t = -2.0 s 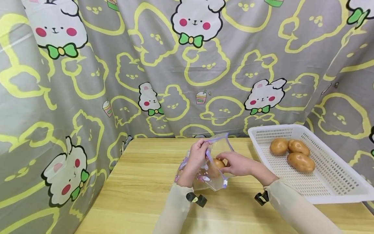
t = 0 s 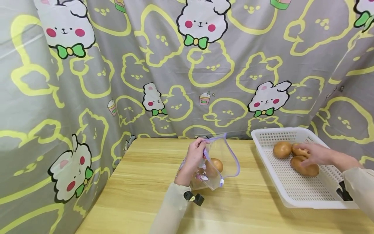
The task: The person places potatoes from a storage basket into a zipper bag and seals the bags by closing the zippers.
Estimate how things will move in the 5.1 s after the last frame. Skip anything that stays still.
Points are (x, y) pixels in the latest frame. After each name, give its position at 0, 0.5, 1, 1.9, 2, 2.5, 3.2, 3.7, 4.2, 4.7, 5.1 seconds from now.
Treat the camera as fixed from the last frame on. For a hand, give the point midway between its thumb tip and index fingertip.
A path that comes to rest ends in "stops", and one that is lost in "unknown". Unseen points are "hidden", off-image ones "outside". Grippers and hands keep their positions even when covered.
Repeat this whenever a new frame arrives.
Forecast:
large oblong brown potato: (304, 166) (304, 166) (297, 167) (295, 166) (295, 166) (289, 162) (278, 149) (263, 150) (245, 154) (233, 159) (228, 160)
right hand: (299, 157) (303, 163) (299, 165) (296, 166) (295, 166) (290, 163) (278, 150) (262, 151) (244, 153) (232, 159) (227, 161)

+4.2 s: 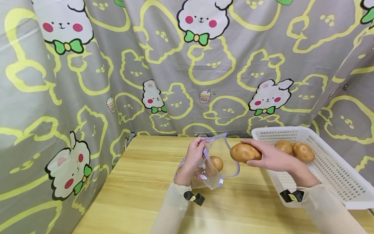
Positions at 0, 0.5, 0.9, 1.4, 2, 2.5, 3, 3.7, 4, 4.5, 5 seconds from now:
large oblong brown potato: (245, 153) (233, 158) (228, 160) (221, 163) (217, 166) (215, 168) (212, 169) (204, 174) stops
right hand: (244, 153) (232, 158) (227, 160) (219, 164) (218, 165) (217, 165) (216, 168) (246, 148) (267, 142) (280, 147) (281, 150)

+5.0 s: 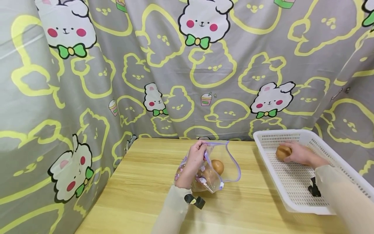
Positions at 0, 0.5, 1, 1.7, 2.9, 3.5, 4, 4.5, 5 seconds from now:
smooth oval brown potato: (285, 153) (278, 155) (276, 154) (275, 156) (279, 148) (262, 152) (246, 158) (231, 167) (223, 167)
right hand: (283, 153) (281, 156) (280, 154) (277, 157) (278, 149) (259, 151) (244, 157) (229, 166) (223, 167)

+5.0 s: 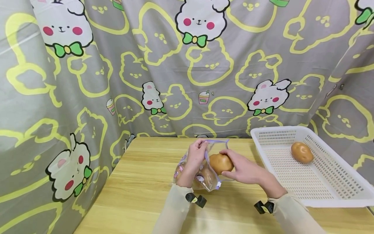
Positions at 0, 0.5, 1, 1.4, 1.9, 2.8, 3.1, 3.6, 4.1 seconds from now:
clear zipper bag with purple trim: (202, 168) (203, 167) (204, 166) (205, 165) (207, 164) stops
smooth oval brown potato: (221, 163) (219, 162) (216, 157) (215, 155) (213, 153) hidden hidden hidden hidden
right hand: (221, 164) (221, 159) (219, 154) (217, 154) (217, 153) (239, 144) (262, 136) (284, 139) (296, 146)

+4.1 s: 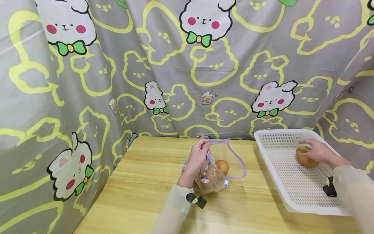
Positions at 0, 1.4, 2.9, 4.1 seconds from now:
dimpled brown potato: (307, 157) (296, 158) (274, 149) (240, 166)
right hand: (301, 150) (294, 153) (274, 150) (238, 165)

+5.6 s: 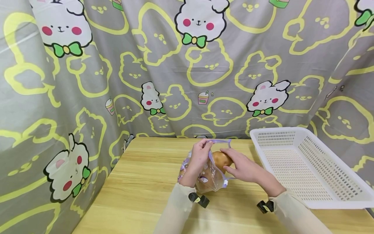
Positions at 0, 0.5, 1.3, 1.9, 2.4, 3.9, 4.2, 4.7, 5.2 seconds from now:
clear zipper bag with purple trim: (207, 168) (207, 167) (206, 166) (207, 163) (208, 161) (220, 158) (220, 157) (217, 164) (216, 166)
left hand: (214, 143) (214, 142) (212, 141) (210, 138) (201, 136) (193, 136) (194, 137) (188, 133) (193, 137)
right hand: (222, 160) (220, 156) (220, 155) (221, 172) (230, 157) (252, 136) (252, 138) (252, 141) (246, 142)

